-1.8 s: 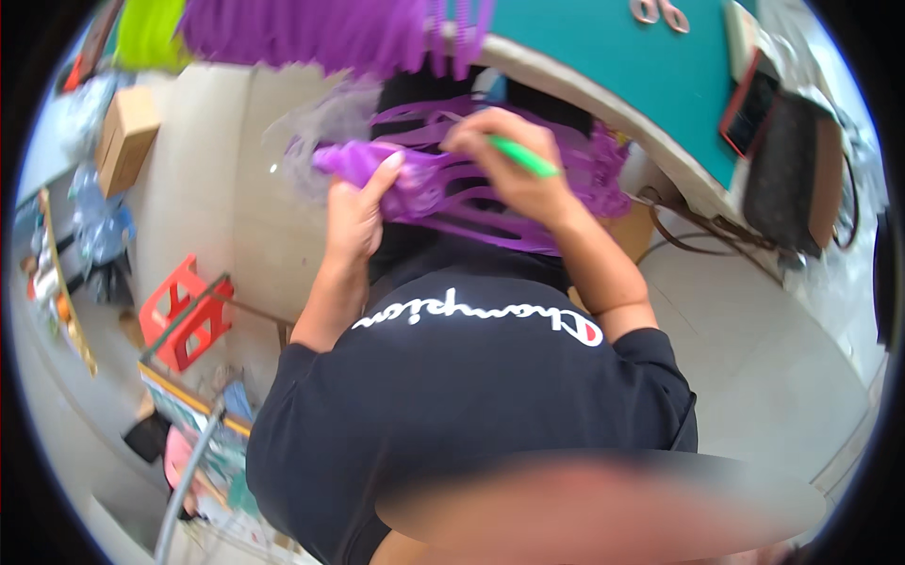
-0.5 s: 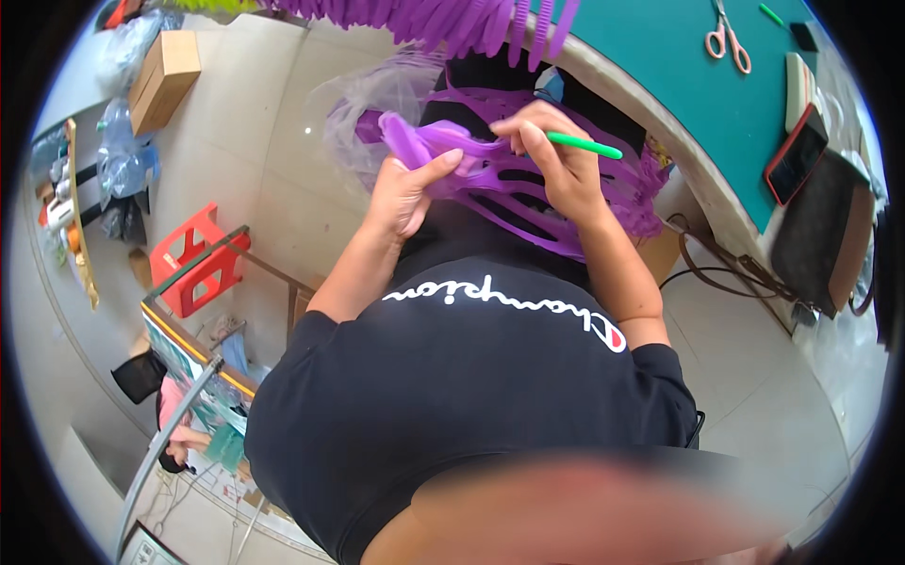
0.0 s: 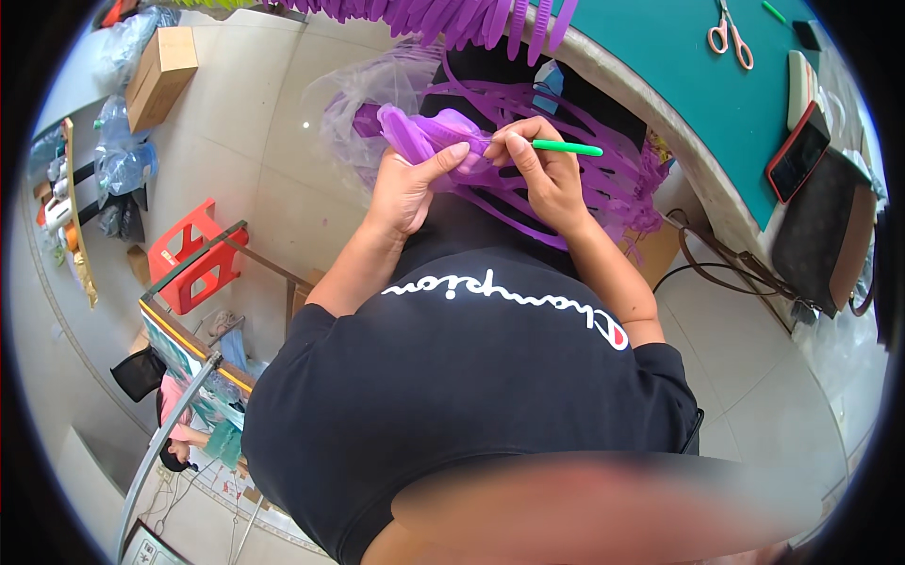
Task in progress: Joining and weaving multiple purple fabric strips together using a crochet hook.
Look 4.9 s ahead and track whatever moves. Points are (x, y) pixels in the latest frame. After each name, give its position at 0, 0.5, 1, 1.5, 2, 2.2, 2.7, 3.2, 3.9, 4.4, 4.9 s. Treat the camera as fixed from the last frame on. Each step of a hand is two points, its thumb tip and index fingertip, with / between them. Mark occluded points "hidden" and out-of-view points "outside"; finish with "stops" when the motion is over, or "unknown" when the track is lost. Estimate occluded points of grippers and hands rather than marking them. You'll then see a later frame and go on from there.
green-handled crochet hook: (557, 145) (523, 89) (552, 105) (521, 189) (536, 140) (549, 151) (673, 197) (536, 130) (552, 137) (558, 103) (523, 199)
bunch of purple strips: (431, 138) (463, 206) (429, 148) (427, 142) (427, 137) (432, 136) (448, 162) (419, 147) (441, 149) (445, 167) (432, 147)
left hand: (462, 145)/(460, 133) (474, 252)/(471, 242) (456, 146)/(458, 146) (452, 132)/(453, 131) (447, 133)/(447, 127) (456, 140)/(447, 113) (415, 132)/(421, 125) (433, 139)/(437, 127) (466, 188)/(462, 167) (472, 197)/(474, 188) (456, 137)/(455, 138)
right hand: (511, 141)/(501, 143) (500, 78)/(493, 72) (503, 107)/(500, 102) (487, 164)/(483, 153) (491, 136)/(502, 132) (494, 155)/(524, 150) (639, 240)/(660, 211) (480, 135)/(467, 118) (520, 113)/(515, 109) (523, 97)/(524, 92) (488, 171)/(484, 160)

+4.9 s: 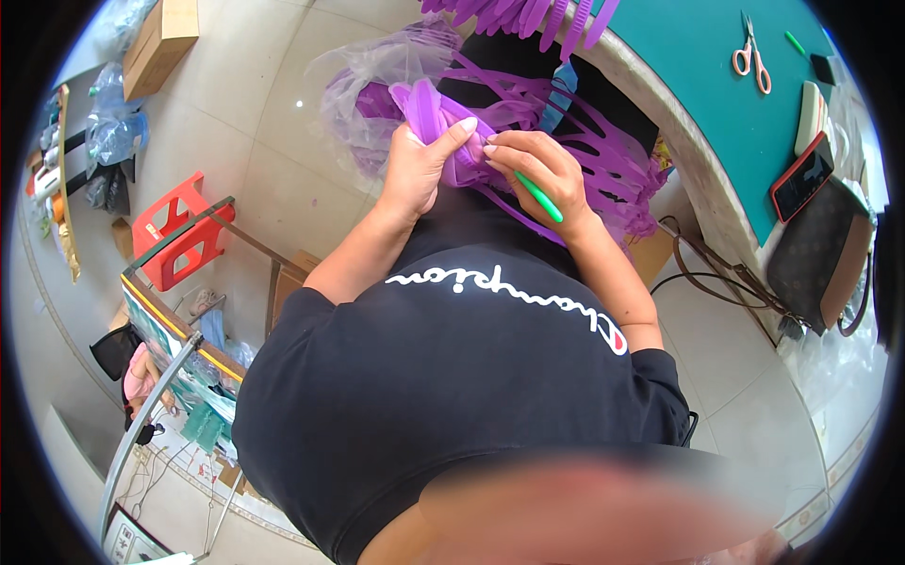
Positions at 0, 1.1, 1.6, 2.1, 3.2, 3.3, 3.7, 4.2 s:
green-handled crochet hook: (533, 192) (687, 196) (554, 128) (566, 153) (580, 147) (610, 129) (668, 110) (533, 208)
bunch of purple strips: (443, 130) (461, 152) (440, 132) (445, 125) (463, 136) (474, 158) (469, 171) (452, 139)
left hand: (468, 122)/(467, 122) (421, 132)/(420, 123) (453, 147)/(451, 111) (474, 146)/(462, 112) (483, 171)/(477, 132) (483, 191)/(484, 150) (468, 211)/(466, 196) (465, 126)/(463, 124)
right hand: (499, 160)/(497, 148) (660, 215)/(672, 195) (513, 108)/(498, 85) (525, 145)/(521, 140) (557, 113)/(554, 108) (584, 96)/(582, 91) (619, 85)/(618, 74) (499, 177)/(500, 164)

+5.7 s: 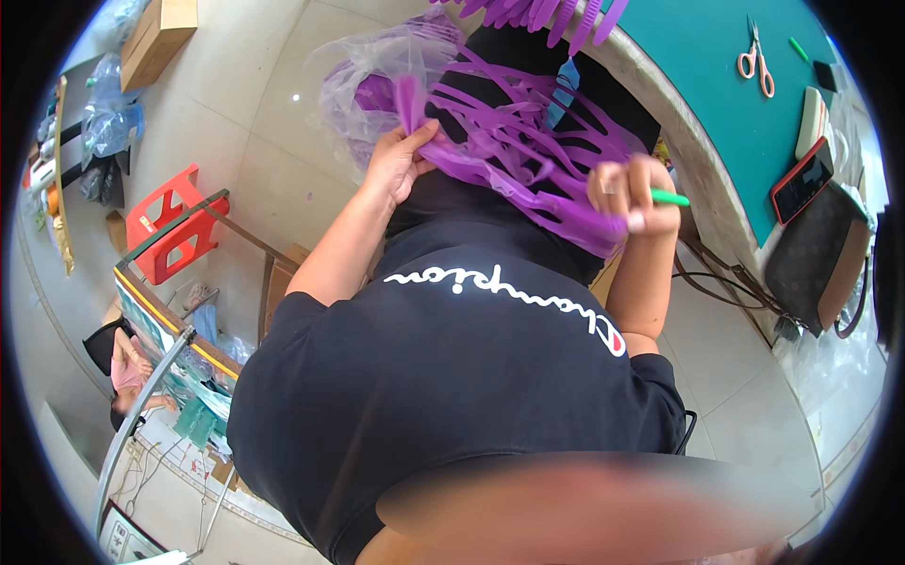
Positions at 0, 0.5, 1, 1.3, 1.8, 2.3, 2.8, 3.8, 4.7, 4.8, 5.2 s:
green-handled crochet hook: (660, 196) (588, 142) (571, 149) (563, 169) (608, 85) (560, 209) (609, 184) (591, 162) (573, 147) (549, 140) (543, 172)
bunch of purple strips: (460, 158) (450, 128) (448, 123) (455, 126) (495, 214) (472, 126) (476, 125) (470, 133) (446, 141) (442, 126) (433, 119)
left hand: (425, 126)/(432, 121) (470, 148)/(471, 108) (475, 145)/(472, 119) (478, 161)/(478, 123) (459, 266)/(481, 252) (485, 138)/(492, 120) (486, 128)/(488, 109) (477, 138)/(472, 113) (445, 145)/(446, 120) (448, 155)/(453, 112) (453, 126)/(467, 79)
right hand: (635, 238)/(648, 213) (542, 132)/(523, 128) (526, 142)/(509, 139) (526, 132)/(522, 127) (588, 70)/(588, 67) (515, 163)/(519, 152) (563, 152)/(553, 153) (536, 146)/(527, 148) (536, 121)/(559, 124) (519, 112)/(541, 115) (491, 151)/(522, 148)

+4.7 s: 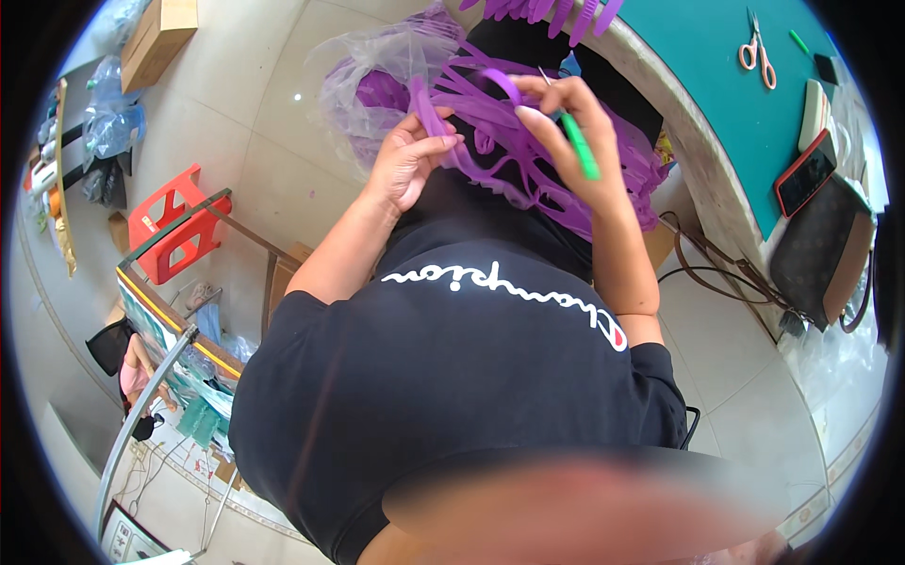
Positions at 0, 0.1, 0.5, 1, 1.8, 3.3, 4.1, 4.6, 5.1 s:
green-handled crochet hook: (574, 137) (549, 131) (544, 164) (583, 164) (571, 165) (553, 140) (576, 137) (598, 96) (606, 85)
bunch of purple strips: (445, 134) (441, 119) (432, 111) (462, 119) (466, 119) (462, 124) (462, 118) (487, 184) (495, 185)
left hand: (445, 139)/(446, 114) (448, 148)/(453, 105) (452, 117)/(466, 71) (489, 138)/(497, 115) (491, 161)/(484, 96) (472, 132)/(473, 111) (482, 132)/(485, 113) (476, 230)/(493, 206) (481, 227)/(491, 218)
right hand: (536, 112)/(559, 114) (518, 103)/(541, 106) (491, 143)/(522, 140) (610, 146)/(528, 162) (512, 145)/(539, 145) (509, 134)/(508, 128) (526, 130)/(522, 125) (565, 84)/(564, 78) (574, 77)/(572, 74)

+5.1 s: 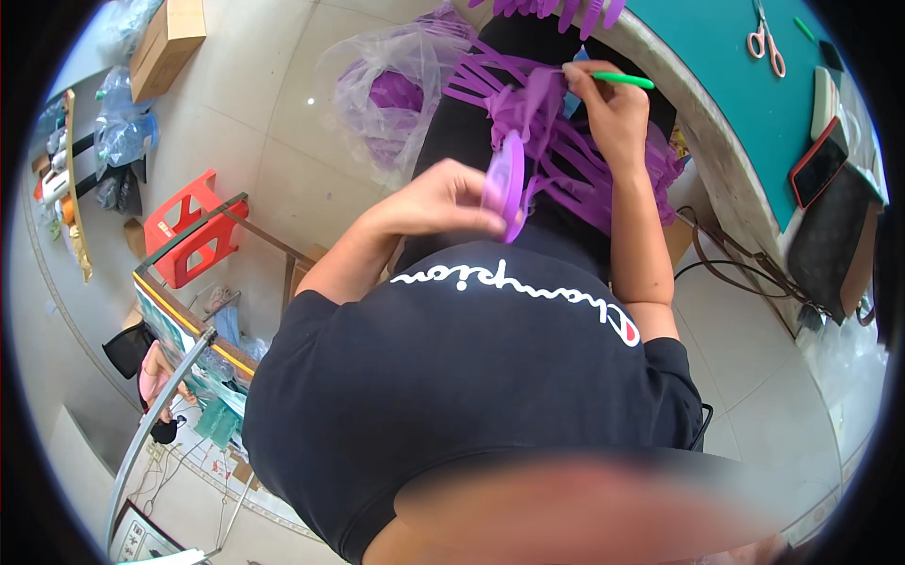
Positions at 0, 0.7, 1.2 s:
green-handled crochet hook: (615, 78) (552, 194) (593, 144)
bunch of purple strips: (506, 184) (479, 115) (466, 113)
left hand: (493, 226)/(504, 217) (492, 111)/(493, 109) (477, 115)/(472, 111)
right hand: (582, 71)/(580, 68) (518, 152)/(518, 138) (538, 124)/(533, 118)

